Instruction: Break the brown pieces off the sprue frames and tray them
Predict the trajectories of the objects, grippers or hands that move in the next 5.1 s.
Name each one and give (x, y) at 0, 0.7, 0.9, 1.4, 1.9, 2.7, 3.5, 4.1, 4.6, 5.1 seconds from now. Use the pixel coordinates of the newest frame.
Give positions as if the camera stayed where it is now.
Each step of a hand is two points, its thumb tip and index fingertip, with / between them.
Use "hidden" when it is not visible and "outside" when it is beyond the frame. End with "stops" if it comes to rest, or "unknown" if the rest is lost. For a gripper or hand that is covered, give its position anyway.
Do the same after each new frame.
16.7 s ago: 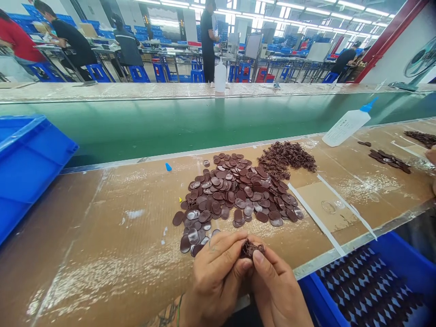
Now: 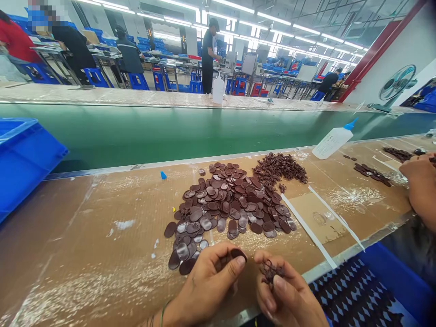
small brown molded plastic piece: (271, 272) (242, 265) (241, 265) (240, 263) (239, 266) (238, 264) (237, 263) (237, 262) (238, 261) (241, 263)
flat brown oval plastic piece: (235, 255) (226, 264) (226, 264) (226, 268) (230, 270) (228, 270) (228, 270) (227, 269) (228, 268) (233, 264)
left hand: (246, 260)/(245, 267) (238, 266)/(246, 258) (238, 262)/(245, 256) (233, 265)/(243, 257) (235, 268)/(238, 254) (236, 271)/(237, 254) (234, 268)/(237, 254) (234, 268)/(236, 253) (237, 266)/(235, 249) (241, 267)/(237, 248)
right hand: (277, 279)/(263, 271) (241, 266)/(238, 271) (241, 265)/(236, 271) (237, 267)/(234, 271) (236, 269)/(234, 273) (236, 270)/(232, 273) (235, 269)/(230, 273) (234, 268)/(228, 271) (237, 264)/(230, 270) (241, 267)/(235, 270)

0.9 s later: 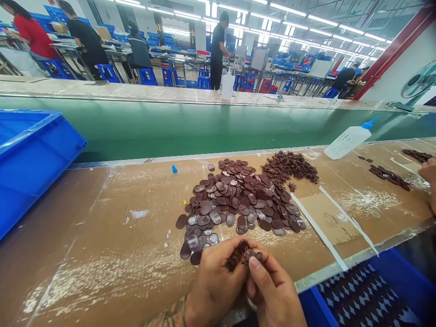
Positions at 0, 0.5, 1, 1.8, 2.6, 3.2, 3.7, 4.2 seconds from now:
left hand: (248, 255)/(255, 249) (243, 257)/(253, 250) (246, 260)/(249, 247) (247, 263)/(248, 247) (245, 260)/(247, 247) (245, 260)/(246, 246) (248, 258)/(245, 242) (252, 259)/(248, 241)

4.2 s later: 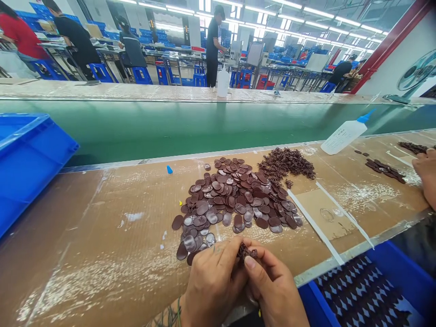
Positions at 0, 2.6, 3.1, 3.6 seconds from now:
small brown molded plastic piece: (248, 253) outside hidden hidden
right hand: (248, 257)/(242, 260) outside outside (331, 179)/(333, 182)

